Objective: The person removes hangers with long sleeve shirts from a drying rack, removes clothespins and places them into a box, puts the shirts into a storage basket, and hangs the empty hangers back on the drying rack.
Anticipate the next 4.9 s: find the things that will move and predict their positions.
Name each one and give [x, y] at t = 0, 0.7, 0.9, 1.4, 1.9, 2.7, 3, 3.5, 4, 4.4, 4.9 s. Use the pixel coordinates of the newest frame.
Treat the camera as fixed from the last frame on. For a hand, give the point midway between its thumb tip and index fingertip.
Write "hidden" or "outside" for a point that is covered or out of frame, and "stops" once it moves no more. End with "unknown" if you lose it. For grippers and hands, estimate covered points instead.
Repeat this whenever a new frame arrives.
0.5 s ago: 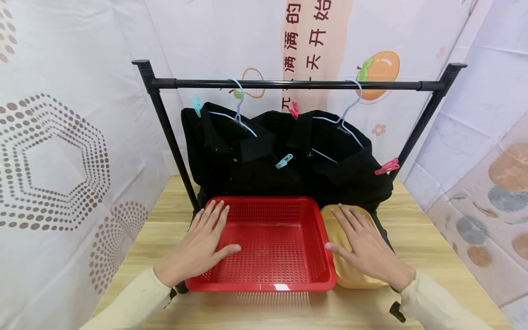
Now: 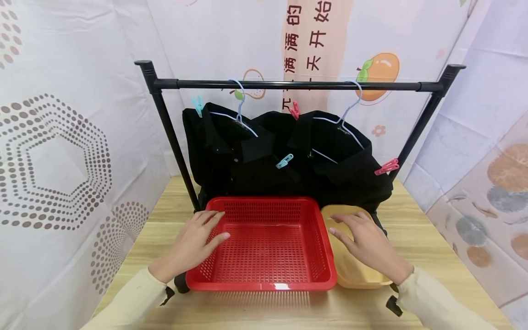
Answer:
black long-sleeve shirt: [242, 160] [242, 160] [242, 160] [242, 160] [243, 160] [248, 159] [257, 154] [272, 156] [278, 164] [288, 157] [292, 155]
light blue hanger: [239, 118] [239, 118] [239, 118] [239, 118] [240, 118] [244, 108] [261, 97] [283, 93] [288, 104] [305, 89] [309, 83]
turquoise clothespin: [285, 161] [285, 161] [285, 161] [285, 161] [285, 161] [303, 143] [321, 135] [342, 136] [352, 145] [370, 137] [381, 135]
turquoise clothespin: [198, 106] [198, 106] [198, 106] [198, 106] [198, 106] [198, 111] [206, 100] [220, 100] [220, 110] [231, 94] [228, 89]
left hand: [223, 225] [194, 238] [195, 241] [197, 244] stops
right hand: [330, 225] [316, 200] [305, 191] [288, 180] [288, 177] [304, 159] [320, 151] [343, 154] [353, 164] [371, 161] [383, 159]

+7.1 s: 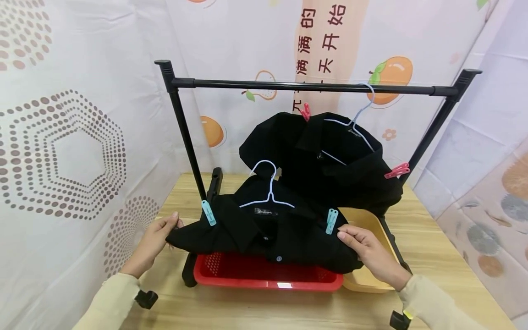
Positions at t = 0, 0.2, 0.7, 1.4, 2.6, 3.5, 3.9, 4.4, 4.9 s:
light blue hanger: [271, 196] [268, 200] [266, 206] [261, 210] stops
turquoise clothespin: [332, 221] [328, 223] [324, 227] [320, 226] [320, 228] [323, 230] [326, 224] [327, 222] [338, 224]
turquoise clothespin: [209, 213] [208, 217] [210, 224] [206, 231] stops
left hand: [176, 224] [174, 219] [192, 235] [196, 244] stops
right hand: [339, 241] [337, 244] [334, 247] [328, 245] [322, 227] [327, 226] [330, 221] [333, 221] [344, 220]

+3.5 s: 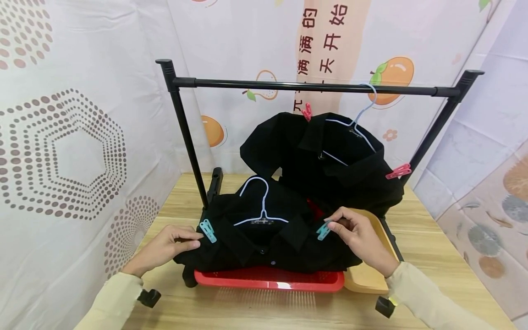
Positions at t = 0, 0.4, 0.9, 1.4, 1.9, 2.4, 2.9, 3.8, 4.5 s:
turquoise clothespin: [324, 230] [327, 224] [329, 223] [340, 225] [351, 225] [361, 226] [369, 229] [371, 238] [371, 244]
right hand: [328, 226] [331, 222] [334, 221] [345, 220] [357, 222] [367, 224] [374, 227] [373, 239] [370, 248]

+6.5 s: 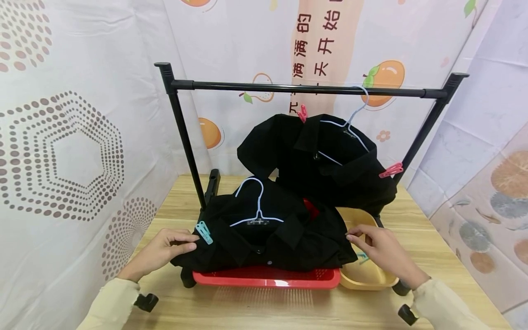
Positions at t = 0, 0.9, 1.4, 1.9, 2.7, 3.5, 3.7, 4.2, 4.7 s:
right hand: [348, 240] [323, 237] [301, 234] [273, 236] [245, 234] [215, 228] [207, 225] [199, 233] [193, 233]

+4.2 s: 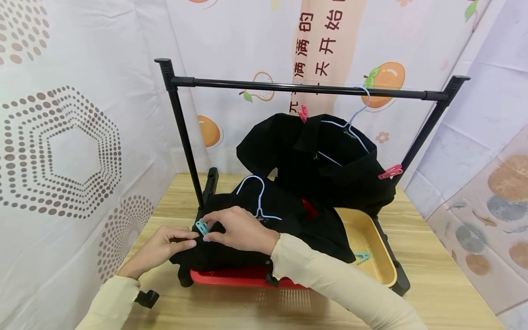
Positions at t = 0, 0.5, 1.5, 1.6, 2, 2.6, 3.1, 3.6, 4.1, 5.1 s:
turquoise clothespin: [202, 229] [202, 229] [201, 234] [201, 233] [201, 233] [202, 237] [205, 231] [218, 231] [228, 229] [250, 230]
right hand: [198, 232] [192, 232] [189, 241] [189, 240] [190, 238] [191, 234] [194, 231] [209, 230] [221, 228] [245, 228]

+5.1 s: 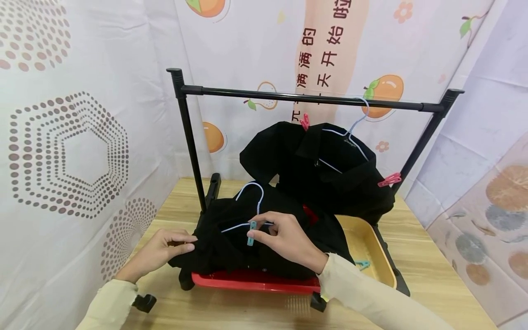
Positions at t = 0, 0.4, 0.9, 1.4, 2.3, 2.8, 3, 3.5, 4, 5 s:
turquoise clothespin: [252, 234] [262, 233] [272, 233] [282, 231] [308, 235] [325, 237] [330, 239] [347, 242] [360, 249] [365, 265]
right hand: [247, 231] [257, 231] [270, 231] [284, 229] [311, 233] [329, 235] [334, 236] [351, 239] [362, 245] [365, 270]

